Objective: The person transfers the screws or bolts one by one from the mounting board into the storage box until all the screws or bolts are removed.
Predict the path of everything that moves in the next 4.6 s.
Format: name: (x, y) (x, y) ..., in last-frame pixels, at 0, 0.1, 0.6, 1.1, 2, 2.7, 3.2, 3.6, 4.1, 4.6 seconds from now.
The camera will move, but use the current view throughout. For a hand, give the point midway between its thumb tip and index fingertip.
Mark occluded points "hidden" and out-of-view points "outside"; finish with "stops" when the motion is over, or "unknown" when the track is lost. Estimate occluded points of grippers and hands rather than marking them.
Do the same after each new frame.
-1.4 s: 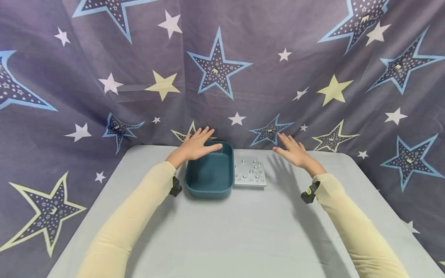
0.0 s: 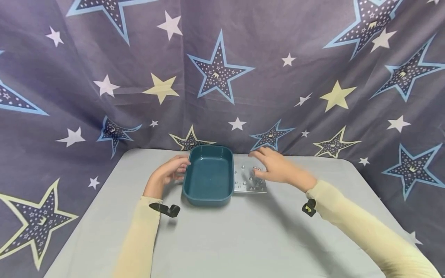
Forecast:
right hand: (245, 162) (242, 166) (237, 182) (238, 184) (233, 186) stops

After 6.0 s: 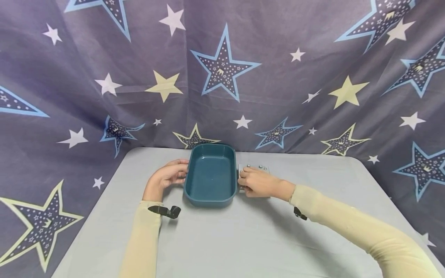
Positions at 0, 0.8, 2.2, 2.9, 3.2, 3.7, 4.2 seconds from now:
silver screw: hidden hidden (241, 170) (226, 150) (219, 148) hidden hidden
right hand: (240, 187) (240, 187) (239, 168) (224, 147) (217, 144) (209, 145) (202, 149)

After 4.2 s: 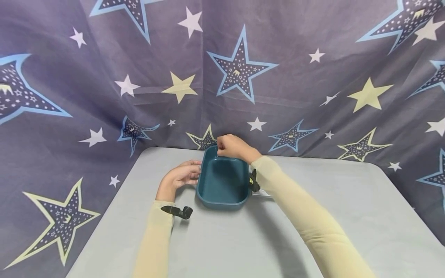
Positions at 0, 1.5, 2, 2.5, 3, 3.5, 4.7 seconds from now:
right hand: (216, 150) (210, 164) (209, 165) (208, 165) (207, 165) (206, 165) (213, 154)

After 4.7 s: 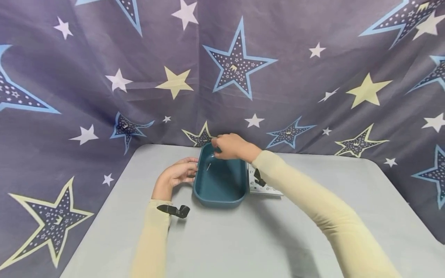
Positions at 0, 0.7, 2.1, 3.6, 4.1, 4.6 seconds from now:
right hand: (210, 152) (234, 166) (260, 186) stops

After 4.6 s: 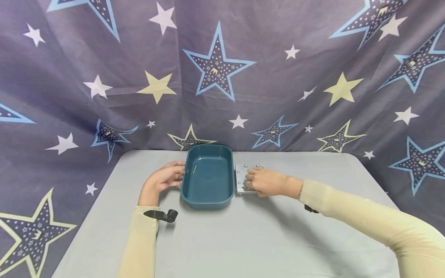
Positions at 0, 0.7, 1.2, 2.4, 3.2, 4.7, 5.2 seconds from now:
silver screw: hidden hidden hidden hidden (254, 178) (236, 153) (228, 145)
right hand: (248, 187) (249, 184) (250, 185) (252, 183) (255, 178) (238, 152) (229, 145)

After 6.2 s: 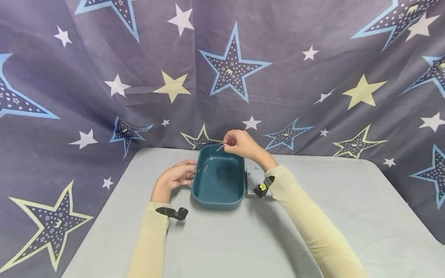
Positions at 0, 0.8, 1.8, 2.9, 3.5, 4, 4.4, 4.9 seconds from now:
silver screw: (220, 148) (214, 160) (209, 168) stops
right hand: (220, 146) (212, 154) (207, 162) (207, 167) stops

